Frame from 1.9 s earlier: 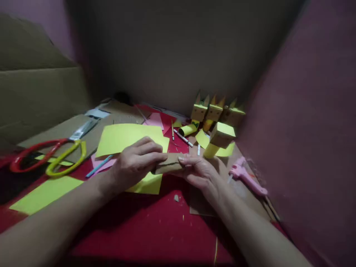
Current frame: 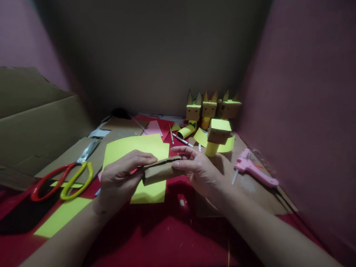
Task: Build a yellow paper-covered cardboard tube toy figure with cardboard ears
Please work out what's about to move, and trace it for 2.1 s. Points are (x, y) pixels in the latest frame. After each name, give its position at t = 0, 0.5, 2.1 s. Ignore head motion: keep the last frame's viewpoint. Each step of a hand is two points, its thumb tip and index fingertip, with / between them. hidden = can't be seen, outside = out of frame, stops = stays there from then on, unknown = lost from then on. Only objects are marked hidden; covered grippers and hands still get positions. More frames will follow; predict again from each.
right hand: (171, 166)/(175, 151) (168, 172)/(174, 157) (256, 174)/(249, 157)

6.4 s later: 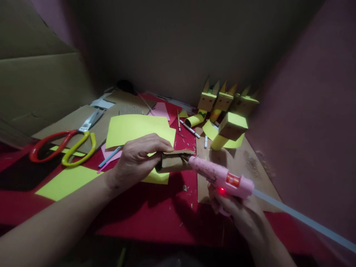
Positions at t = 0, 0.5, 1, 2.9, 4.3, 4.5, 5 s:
pink hot glue gun: (224, 180) (226, 179) (230, 180) hidden (237, 186) (238, 187) (258, 185)
right hand: (213, 187)/(214, 201) (214, 187)/(217, 203) (219, 189)/(222, 206) unknown

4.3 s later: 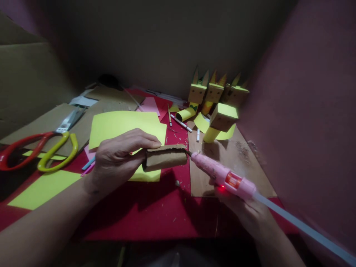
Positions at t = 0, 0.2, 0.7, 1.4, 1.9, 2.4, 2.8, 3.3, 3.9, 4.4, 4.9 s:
brown cardboard tube: (165, 158) (165, 158) (165, 157) (166, 158) (168, 167) (171, 172) (175, 174) (177, 177) (177, 177) (169, 163) (174, 168)
pink hot glue gun: (225, 178) (225, 178) (248, 174) (242, 157) (250, 164) stops
left hand: (153, 149)/(161, 150) (153, 149)/(162, 150) (151, 147)/(161, 148) (150, 149)/(162, 151) (152, 154)/(163, 156) (155, 159)/(168, 162) (157, 161)/(171, 165) (163, 162)/(175, 166) (159, 165)/(171, 165) (145, 159)/(163, 157) (150, 168)/(173, 170)
right hand: (216, 189)/(201, 159) (216, 188)/(201, 159) (236, 181)/(229, 162) (248, 163)/(246, 152) (194, 164)/(187, 145) (196, 161)/(185, 159) (197, 165)/(185, 163) (197, 167)/(187, 167) (200, 170)/(189, 168) (203, 157)/(201, 154) (184, 166)/(186, 166)

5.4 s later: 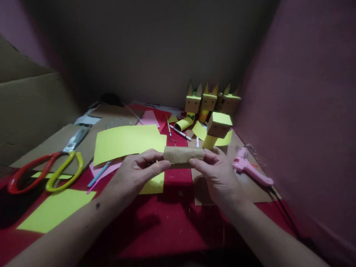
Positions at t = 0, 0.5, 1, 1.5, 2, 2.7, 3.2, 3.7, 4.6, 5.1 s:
brown cardboard tube: (184, 156) (175, 159) (180, 159) (179, 156) (182, 157) (180, 157) (181, 157) (181, 154) (172, 156) (176, 155)
left hand: (172, 162)/(170, 166) (175, 164)/(176, 158) (177, 165)/(181, 161) (176, 161)/(175, 160) (176, 164)/(176, 164) (177, 164)/(180, 159) (174, 165)/(172, 168) unknown
right hand: (187, 160)/(186, 153) (181, 165)/(177, 161) (178, 168)/(178, 158) (180, 162)/(178, 157) (180, 162)/(182, 156) (173, 167)/(170, 155) (176, 164)/(177, 153) (182, 161)/(179, 152) (180, 163)/(183, 167) (178, 166)/(178, 157)

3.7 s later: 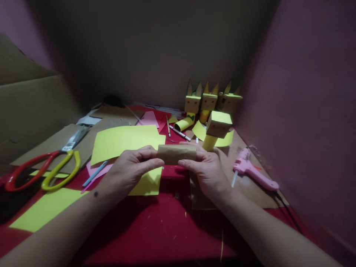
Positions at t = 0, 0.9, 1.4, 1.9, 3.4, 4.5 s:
brown cardboard tube: (177, 154) (168, 156) (172, 155) (178, 152) (175, 146) (188, 173)
right hand: (178, 161)/(175, 152) (175, 164)/(179, 168) (174, 167)/(173, 157) (180, 155)/(179, 152) (185, 150)/(183, 152) (189, 153)/(189, 150)

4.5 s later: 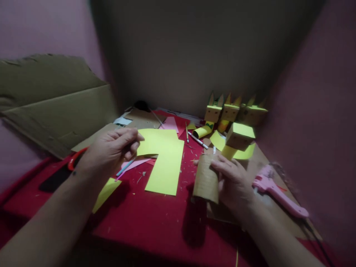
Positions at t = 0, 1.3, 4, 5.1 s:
brown cardboard tube: (207, 179) (216, 186) (195, 177) (196, 176)
scissors with red and yellow handles: (77, 158) hidden (103, 134) (108, 137)
right hand: (209, 160)/(209, 157) (220, 158)/(195, 159) (189, 199)/(191, 154) (191, 185)/(187, 171)

